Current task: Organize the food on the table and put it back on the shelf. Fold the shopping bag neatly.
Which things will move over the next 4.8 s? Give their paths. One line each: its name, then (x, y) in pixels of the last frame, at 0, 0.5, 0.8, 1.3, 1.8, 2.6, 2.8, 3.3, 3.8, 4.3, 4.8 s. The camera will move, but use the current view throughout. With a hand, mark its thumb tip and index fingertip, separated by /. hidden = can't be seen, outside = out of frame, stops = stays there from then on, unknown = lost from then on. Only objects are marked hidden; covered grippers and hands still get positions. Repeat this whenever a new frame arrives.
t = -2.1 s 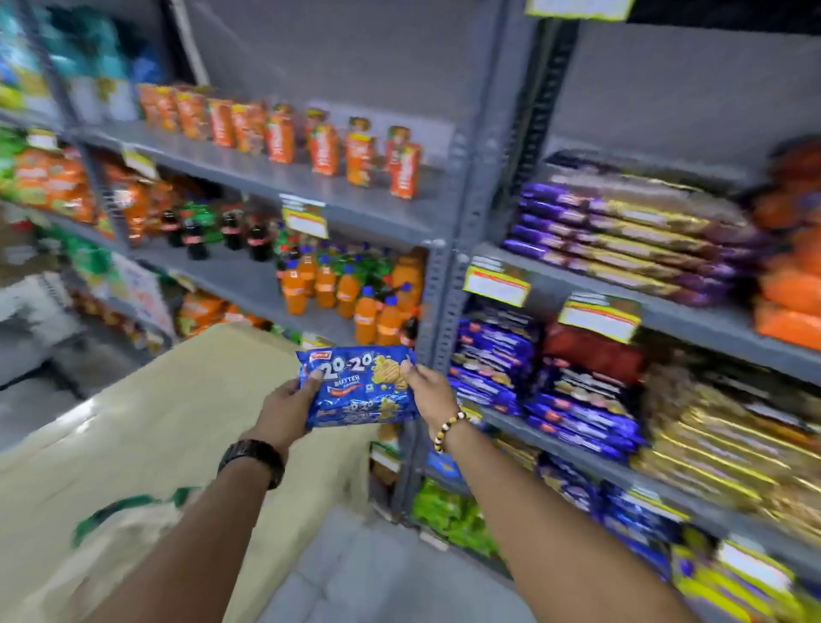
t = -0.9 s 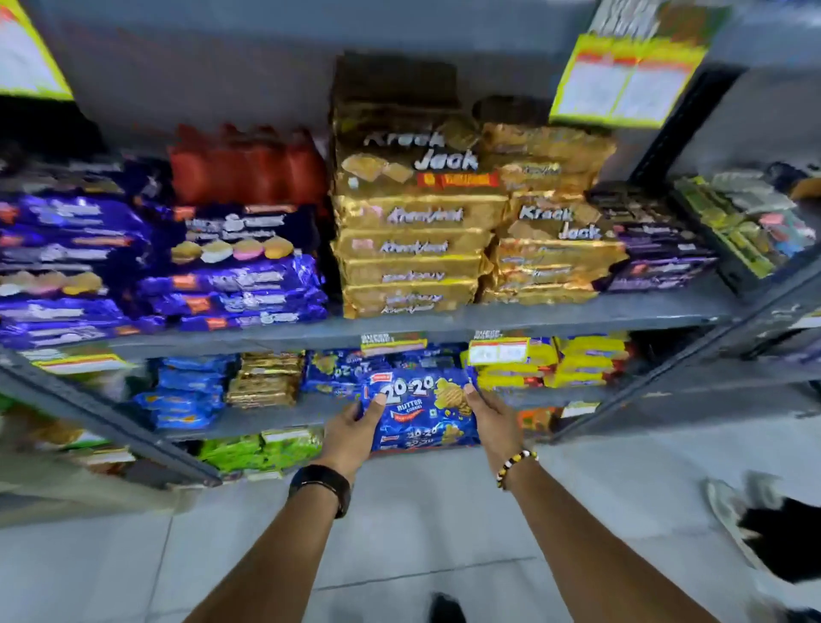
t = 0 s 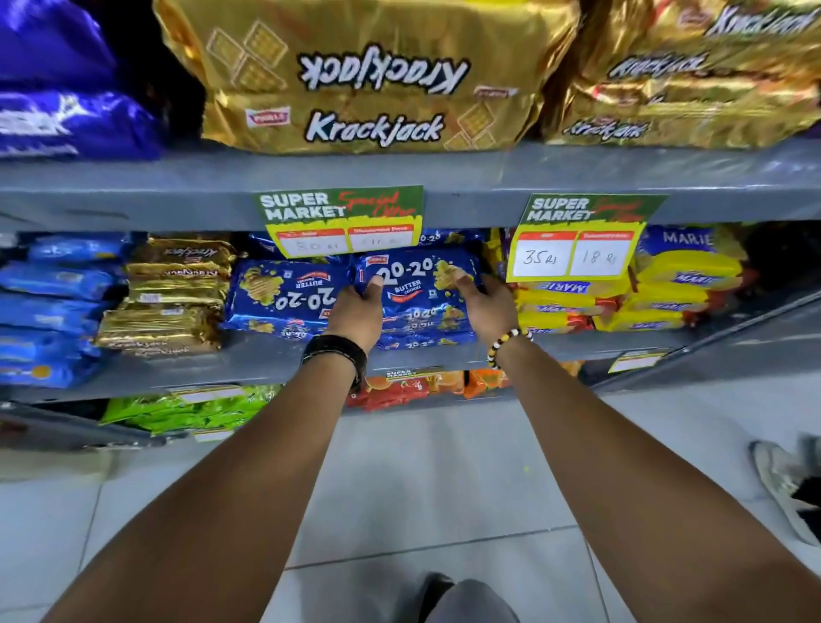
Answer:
left hand: (376, 273)/(371, 303) (349, 290)/(332, 298) (240, 297)/(254, 326) unknown
right hand: (459, 273)/(460, 280) (468, 289)/(478, 293) (425, 314)/(444, 296) unknown

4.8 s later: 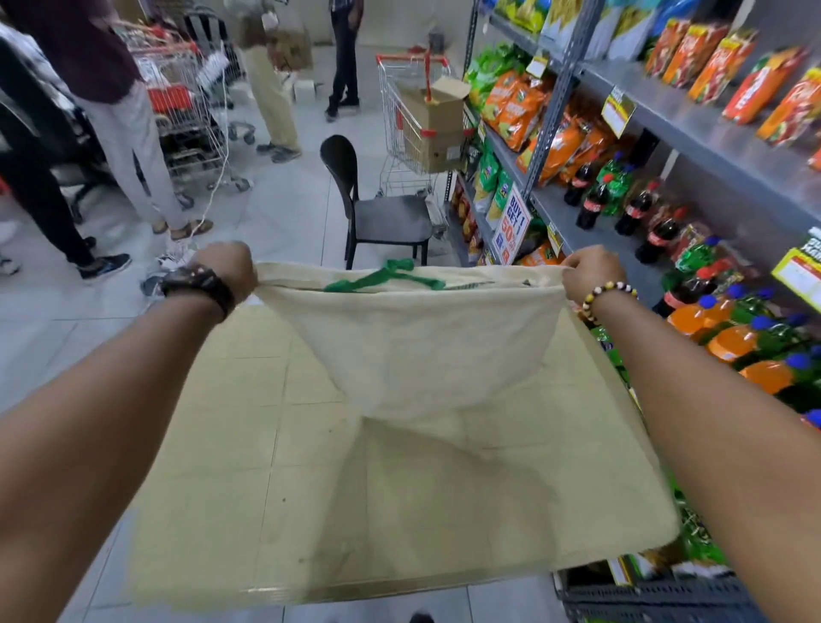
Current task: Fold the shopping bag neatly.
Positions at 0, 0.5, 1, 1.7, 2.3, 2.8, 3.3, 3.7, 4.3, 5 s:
white cloth bag with green handles: (413, 334) (412, 387) (429, 426) (428, 422) (401, 274) (390, 335) (402, 444) (403, 455) (402, 396) (400, 393)
left hand: (236, 267)/(234, 275) (274, 405)/(276, 400) (295, 498)/(298, 500) (298, 466)/(298, 475) (249, 186)/(244, 198) (256, 382)/(256, 382) (258, 544)/(267, 542) (280, 529)/(277, 530) (300, 363)/(285, 382) (308, 416)/(288, 409)
right hand: (575, 279)/(570, 283) (550, 417)/(539, 416) (519, 501)/(517, 504) (521, 461)/(520, 468) (555, 188)/(556, 193) (522, 379)/(524, 381) (534, 539)/(540, 542) (530, 528)/(533, 531) (512, 357)/(516, 361) (478, 381)/(481, 367)

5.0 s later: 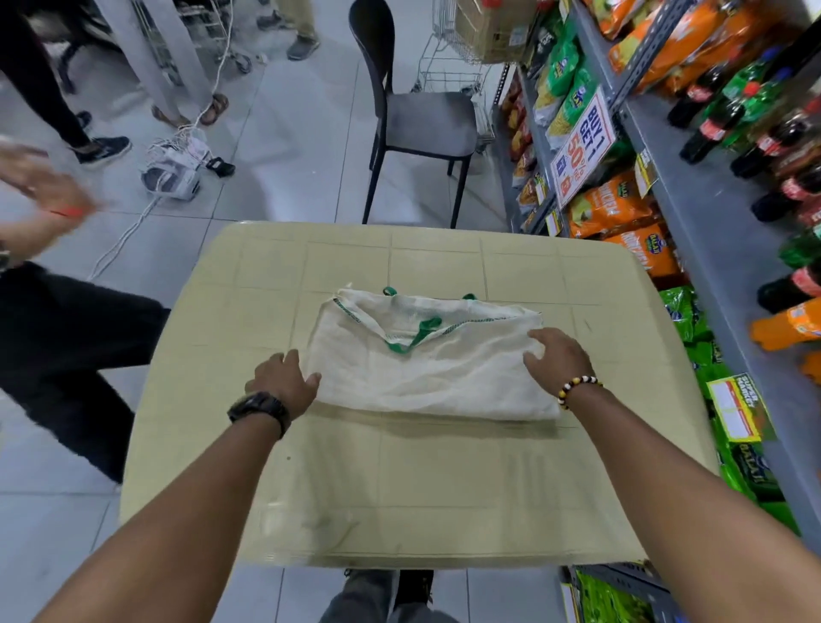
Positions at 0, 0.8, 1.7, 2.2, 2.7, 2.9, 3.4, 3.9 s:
white cloth bag with green handles: (430, 360) (398, 373) (435, 350) (463, 344) (466, 350) (458, 351) (454, 299) (436, 291)
left hand: (317, 374)/(294, 360) (315, 375)/(298, 379) (407, 371)/(395, 378) (518, 393)/(493, 392) (442, 348)/(419, 316) (422, 348)/(406, 318) (415, 305)/(419, 269) (403, 299)/(396, 275)
right hand: (527, 356)/(531, 337) (342, 317)/(322, 296) (421, 280)/(402, 288) (527, 311)/(501, 314) (493, 352)/(505, 320) (488, 361)/(514, 328) (490, 313)/(498, 276) (477, 298)/(487, 260)

